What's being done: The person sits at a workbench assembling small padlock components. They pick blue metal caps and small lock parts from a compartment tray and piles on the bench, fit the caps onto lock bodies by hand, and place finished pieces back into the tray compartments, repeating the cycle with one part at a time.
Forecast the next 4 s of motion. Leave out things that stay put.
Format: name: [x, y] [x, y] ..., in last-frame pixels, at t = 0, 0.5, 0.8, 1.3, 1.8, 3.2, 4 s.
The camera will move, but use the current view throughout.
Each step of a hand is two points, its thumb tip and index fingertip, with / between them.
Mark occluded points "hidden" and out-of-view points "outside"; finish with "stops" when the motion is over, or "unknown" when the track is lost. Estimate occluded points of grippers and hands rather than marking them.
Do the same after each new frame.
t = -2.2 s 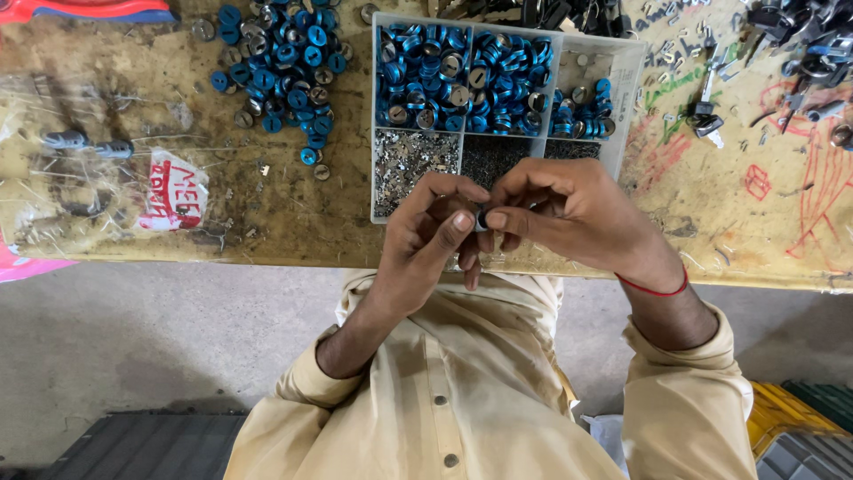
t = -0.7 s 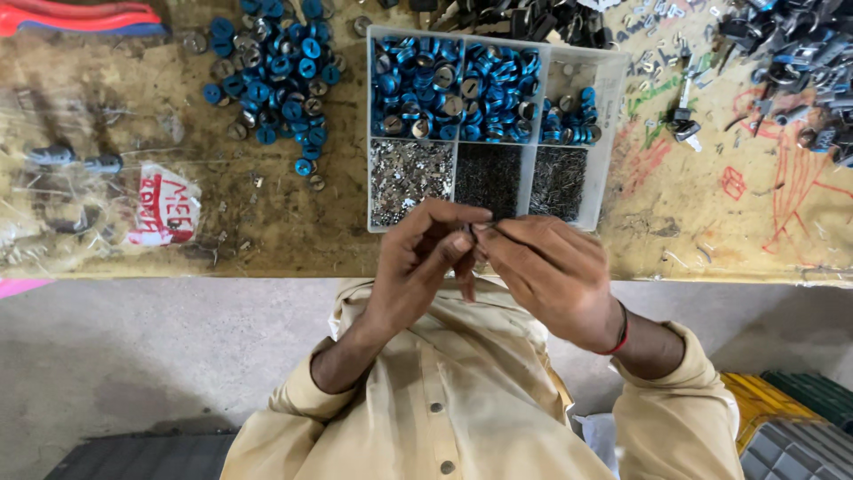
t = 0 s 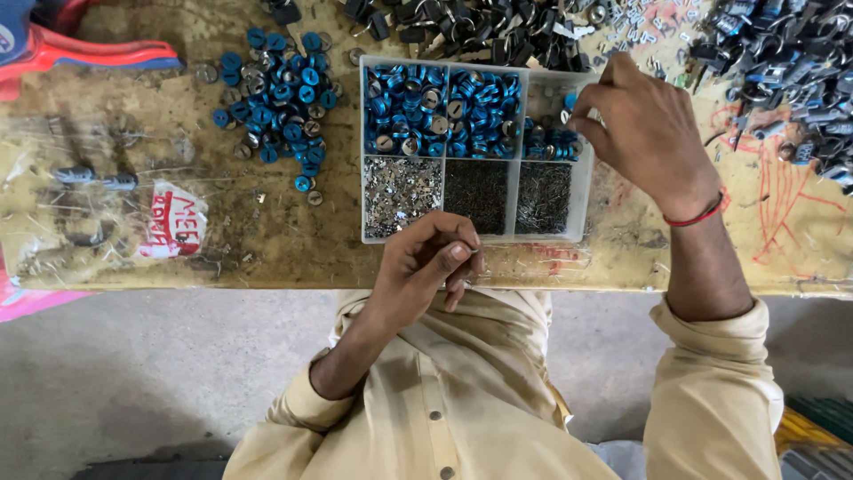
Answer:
small metal lock cylinder: [472, 251] [481, 249] [492, 253] [513, 256] [523, 277] [507, 264] [500, 264]
blue metal cap: hidden hidden [568, 173] [552, 242] hidden [520, 267] [513, 267]
left hand: [459, 245]/[469, 241] [469, 244]/[480, 242] [478, 245]/[489, 245] [501, 250]/[511, 251] [518, 275]/[519, 261] [508, 266]/[514, 252] [500, 270]/[506, 255]
right hand: [577, 127]/[585, 116] [579, 157]/[566, 133] [570, 189]/[572, 159] [566, 249]/[556, 234] [543, 268]/[549, 267] [592, 270]/[586, 257] [594, 276]/[572, 263]

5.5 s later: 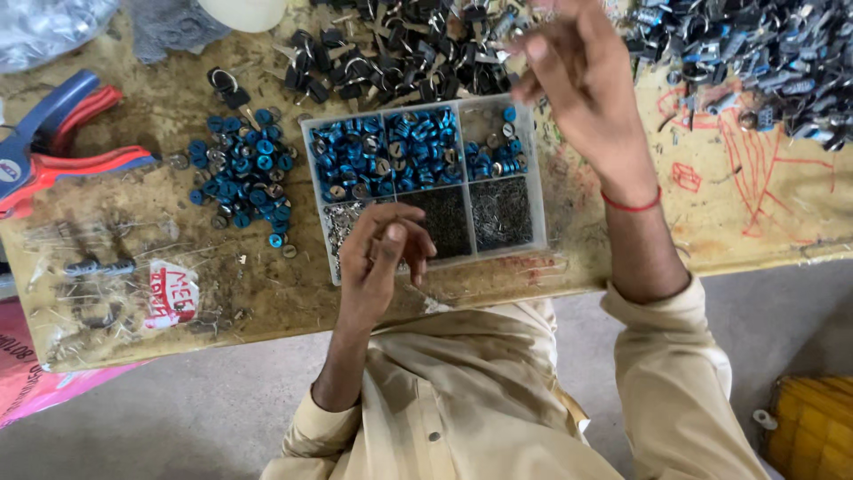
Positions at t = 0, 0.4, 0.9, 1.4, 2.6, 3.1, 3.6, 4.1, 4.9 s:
blue-capped lock cylinder: hidden hidden hidden hidden [432, 266] [433, 279] [425, 285] [419, 286] [445, 281]
pair of black-headed keys: hidden hidden hidden hidden hidden hidden hidden [561, 200] [498, 285]
left hand: [393, 227]/[416, 216] [404, 225]/[421, 223] [413, 236]/[429, 233] [414, 244]/[427, 241] [428, 268]/[444, 257] [430, 283]/[443, 266] [423, 290]/[429, 277] [405, 288]/[426, 277] [428, 283]/[443, 281]
right hand: [551, 48]/[535, 25] [755, 41]/[738, 46] [658, 30]/[675, 1] outside [556, 263]/[529, 246] [497, 306]/[451, 270] [455, 299]/[415, 264] [547, 246]/[577, 131] [468, 272]/[465, 251]

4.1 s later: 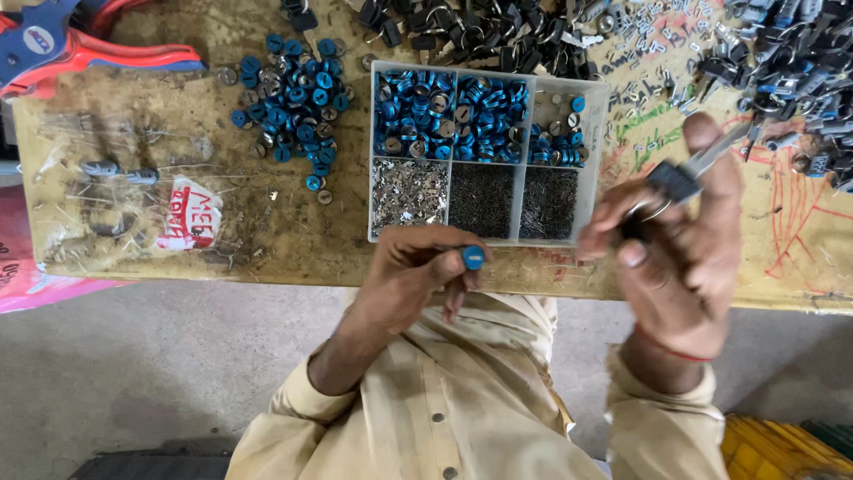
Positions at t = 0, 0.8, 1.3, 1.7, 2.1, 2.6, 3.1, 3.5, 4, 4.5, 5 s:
blue-capped lock cylinder: [471, 257] [488, 259] [479, 255] [487, 249] [488, 256] hidden hidden hidden hidden hidden hidden
pair of black-headed keys: [660, 197] [540, 274] [519, 258] [538, 243] [540, 259] hidden hidden hidden hidden hidden hidden
blue-capped lock cylinder with keys: hidden hidden hidden hidden hidden hidden hidden outside [604, 170] [657, 162] [669, 137]
left hand: [457, 257]/[478, 250] [470, 258]/[484, 259] [472, 262]/[486, 246] [477, 260]/[495, 235] [473, 269]/[474, 246] [435, 213]/[446, 204] [438, 214]/[449, 209] [449, 209]/[458, 208] [442, 217]/[452, 218] [439, 222]/[448, 221] [446, 216]/[455, 215]
right hand: [633, 241]/[697, 129] [511, 255]/[514, 233] [507, 278]/[528, 229] [517, 260]/[524, 235] [520, 271]/[530, 241] outside [826, 11]/[820, 11] outside [716, 176]/[713, 184] [655, 154]/[668, 138] [744, 145]/[753, 134]

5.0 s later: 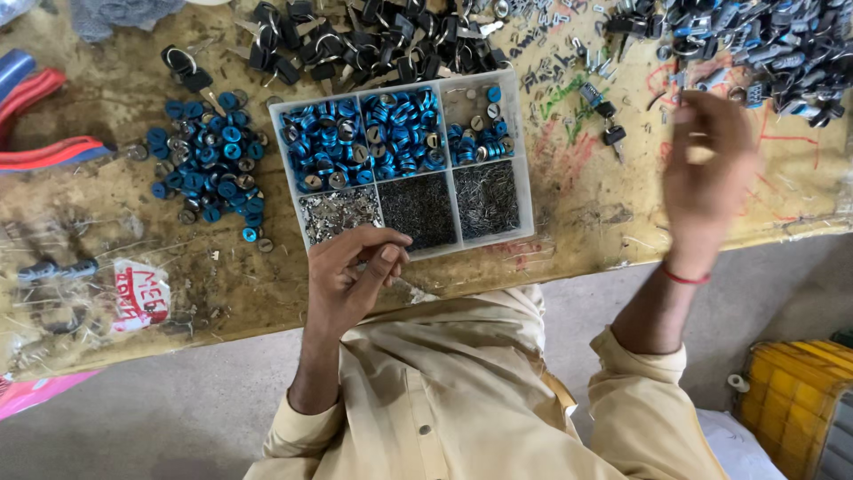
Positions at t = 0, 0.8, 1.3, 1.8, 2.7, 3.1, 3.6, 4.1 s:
blue-capped lock cylinder with keys: [602, 109] [618, 96] [564, 242] [553, 249] [589, 260] [646, 221] [639, 278] [639, 230]
left hand: [394, 244]/[404, 240] [390, 245]/[400, 241] [547, 256]/[556, 221] [544, 254]/[547, 227] [579, 263]/[575, 235] [566, 212]/[550, 190] [605, 149]/[658, 91] [624, 243]/[647, 209]
right hand: [676, 103]/[682, 89] [639, 97]/[657, 81] [590, 251]/[641, 227] [569, 259]/[564, 245] [608, 260]/[587, 248] [658, 226]/[634, 223] [666, 258]/[635, 259] [650, 224]/[630, 218]

